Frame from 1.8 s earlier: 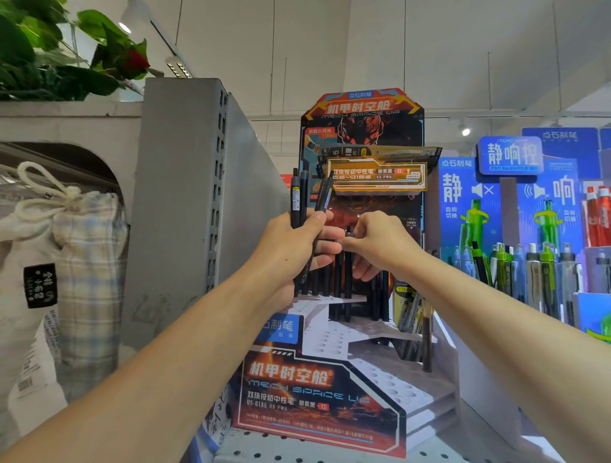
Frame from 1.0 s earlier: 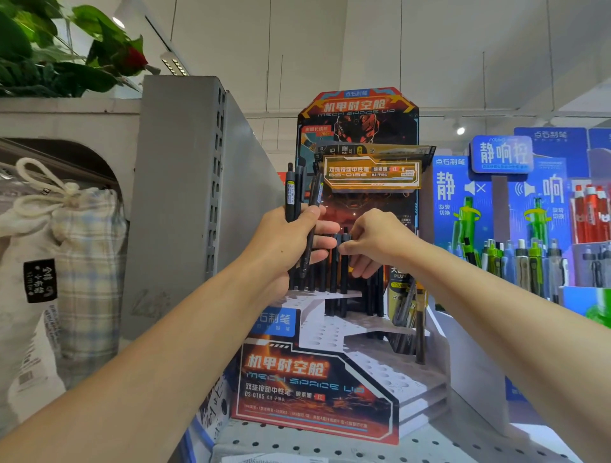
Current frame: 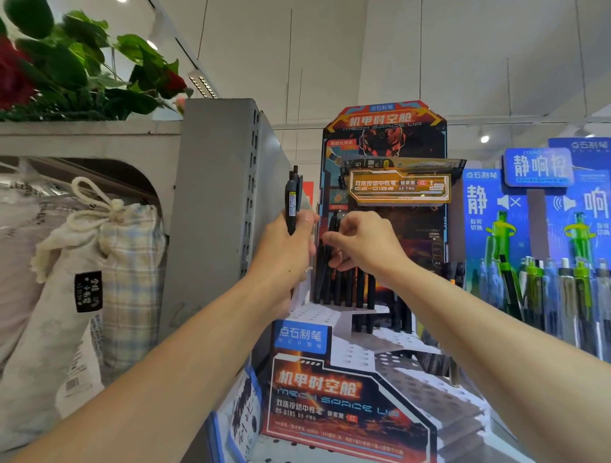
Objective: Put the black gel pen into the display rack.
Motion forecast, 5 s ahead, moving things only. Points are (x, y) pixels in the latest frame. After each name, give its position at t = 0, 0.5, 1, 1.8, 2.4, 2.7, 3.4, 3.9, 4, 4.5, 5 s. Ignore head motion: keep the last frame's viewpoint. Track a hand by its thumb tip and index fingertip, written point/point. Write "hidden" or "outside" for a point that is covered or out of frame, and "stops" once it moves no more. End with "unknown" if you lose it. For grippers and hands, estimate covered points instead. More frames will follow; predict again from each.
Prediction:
black gel pen: (329, 256) (319, 265) (314, 275) hidden hidden hidden hidden hidden hidden hidden hidden
black gel pen: (315, 230) (309, 229) (302, 227) (341, 217) (334, 260) (332, 258) (332, 258) (328, 269) (329, 270) (328, 272) (326, 275)
black gel pen with barcode label: (291, 224) (293, 226) (296, 230) (296, 243) (295, 244) (295, 248) (296, 249) (297, 249) (297, 250) (299, 249) (317, 248)
left hand: (308, 208)/(318, 213) (310, 204)/(317, 215) (311, 216)/(326, 227) (312, 211)/(322, 225) (316, 201)/(320, 234) (303, 232)/(316, 240) (304, 229)/(317, 234) (304, 229)/(318, 236) (306, 229)/(319, 236) (309, 228)/(323, 234) (324, 223)/(342, 235)
right hand: (326, 234)/(338, 240) (315, 251)/(327, 257) (320, 214)/(325, 237) (356, 187)/(354, 193) (336, 234)/(341, 234) (331, 234)/(338, 232) (331, 234)/(339, 233) (326, 257)/(336, 266) (325, 258)/(337, 266) (322, 260)/(334, 267) (330, 206)/(321, 229)

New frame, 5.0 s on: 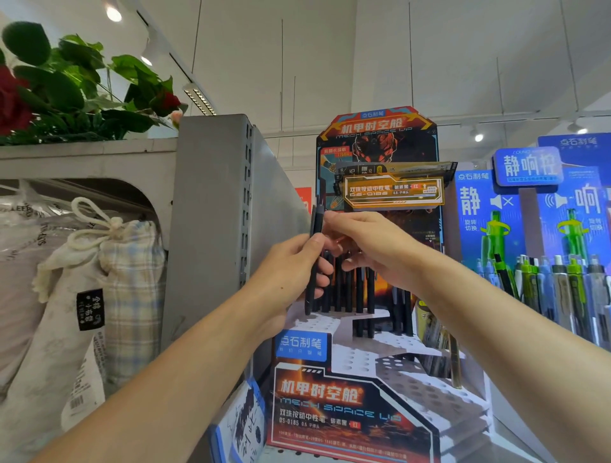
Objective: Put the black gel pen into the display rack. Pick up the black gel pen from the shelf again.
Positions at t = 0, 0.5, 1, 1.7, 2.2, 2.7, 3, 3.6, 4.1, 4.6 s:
black gel pen with barcode label: (314, 256) (337, 255) (347, 260) (337, 278) (335, 278) (339, 279) (335, 278) (337, 280) (336, 295) hidden
left hand: (320, 231)/(338, 242) (338, 238)/(352, 255) (409, 417)/(415, 390) outside/(414, 462) outside outside outside outside (443, 434)/(432, 442) unknown
right hand: (325, 214)/(317, 237) (330, 226)/(326, 232) (342, 241)/(352, 239) (333, 267)/(349, 270) (330, 270)/(346, 270) (336, 271)/(349, 276) (333, 272)/(346, 272) (338, 285)/(345, 291) (386, 274)/(391, 282) unknown

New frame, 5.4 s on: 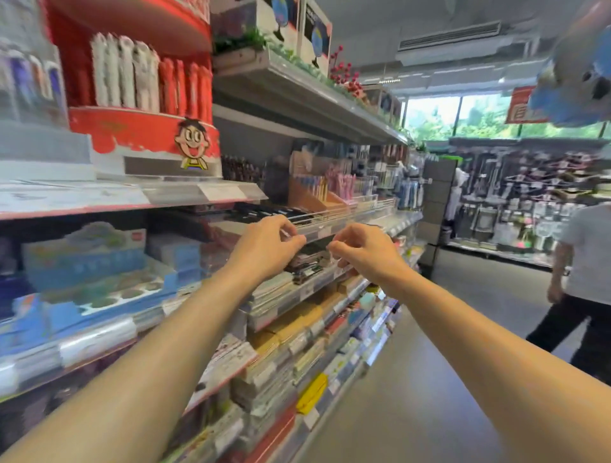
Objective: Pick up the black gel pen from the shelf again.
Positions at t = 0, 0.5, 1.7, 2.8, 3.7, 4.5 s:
bunch of black gel pens: hidden hidden (254, 224) (256, 220) (266, 185) (272, 162)
left hand: (306, 234)/(298, 234) (296, 201)/(288, 201) (261, 219)/(247, 219) (260, 216)/(262, 218) (279, 178)/(273, 180) (278, 159)/(271, 161)
right hand: (328, 242)/(331, 245) (326, 208)/(328, 207) (284, 226)/(275, 219) (285, 204)/(290, 206) (279, 185)/(273, 187) (284, 171)/(280, 182)

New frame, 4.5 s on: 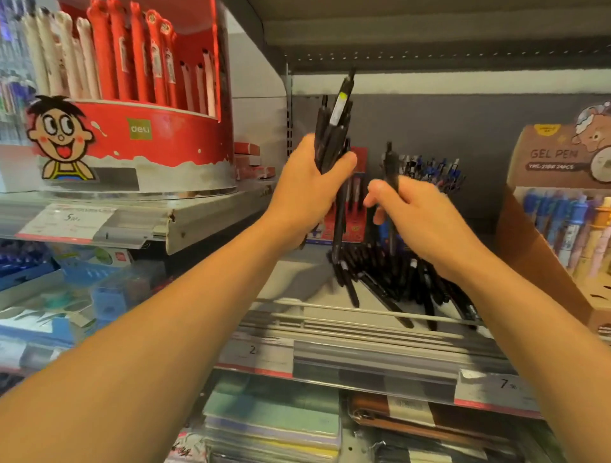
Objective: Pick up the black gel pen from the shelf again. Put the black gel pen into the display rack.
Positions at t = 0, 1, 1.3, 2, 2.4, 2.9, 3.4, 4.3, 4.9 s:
bunch of black gel pens: (331, 158) outside outside outside outside outside outside outside outside
black gel pen: (392, 196) outside outside outside outside outside outside outside outside
left hand: (346, 148)/(336, 154) outside outside outside outside outside outside outside outside
right hand: (369, 177)/(362, 206) outside outside outside outside outside outside outside outside

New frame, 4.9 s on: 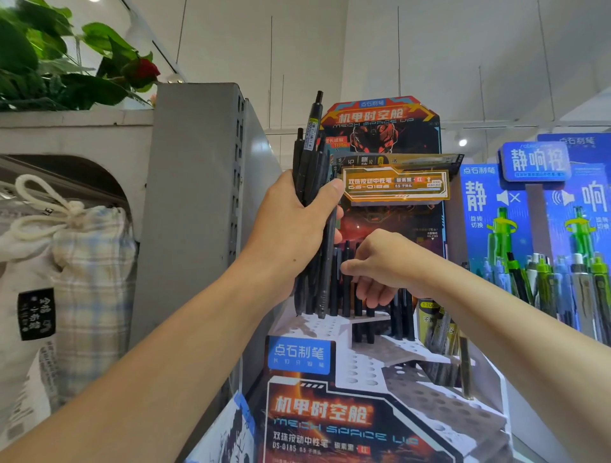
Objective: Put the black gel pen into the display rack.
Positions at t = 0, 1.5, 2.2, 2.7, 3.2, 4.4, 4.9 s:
bunch of black gel pens: (313, 202) (310, 214) (308, 211) (307, 211) (308, 215) (293, 204) (294, 203)
black gel pen: hidden (372, 259) (362, 271) (359, 278) (359, 282) hidden hidden
left hand: (336, 175)/(334, 178) (326, 194)/(331, 197) (326, 192)/(332, 195) (325, 189)/(326, 195) (326, 195)/(329, 201) (313, 181)/(316, 186) (314, 180)/(317, 183)
right hand: (342, 264)/(356, 281) (372, 243)/(365, 239) (357, 245)/(357, 257) (355, 252)/(372, 280) (344, 232)/(360, 256) (311, 242)/(319, 241) (308, 245)/(322, 238)

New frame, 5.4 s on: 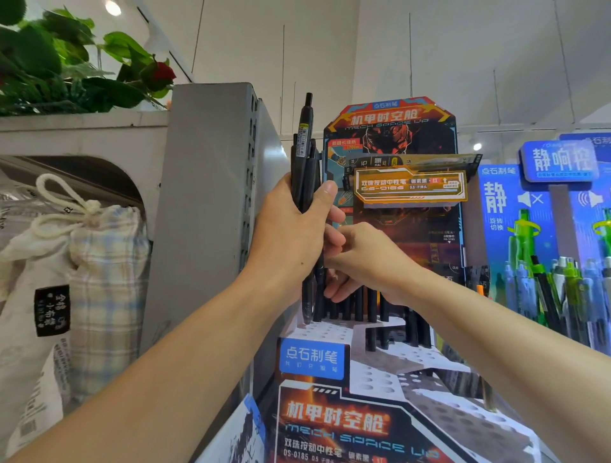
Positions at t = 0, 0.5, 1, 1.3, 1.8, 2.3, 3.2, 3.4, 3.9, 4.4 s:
bunch of black gel pens: (306, 202) (307, 205) (307, 209) (314, 205) (315, 215) (317, 197) (310, 201) (309, 200) (307, 198) (324, 192)
black gel pen: hidden hidden hidden (334, 240) (341, 240) (352, 253) (332, 287) (333, 287) (335, 286) hidden
black gel pen: hidden hidden hidden hidden hidden hidden hidden hidden (325, 259) (361, 250)
left hand: (329, 178)/(331, 181) (329, 179)/(331, 185) (328, 185)/(331, 192) (335, 176)/(345, 197) (341, 189)/(354, 207) (337, 179)/(340, 181) (330, 185)/(333, 183) (329, 184)/(332, 184) (331, 180)/(336, 182) (346, 171)/(355, 178)
right hand: (316, 256)/(318, 257) (313, 251)/(318, 258) (330, 226)/(331, 230) (334, 255)/(334, 237) (334, 255)/(332, 249) (338, 277)/(346, 282) (324, 312)/(343, 319) (323, 298)/(338, 308) (337, 249)/(340, 260) (349, 252)/(362, 256)

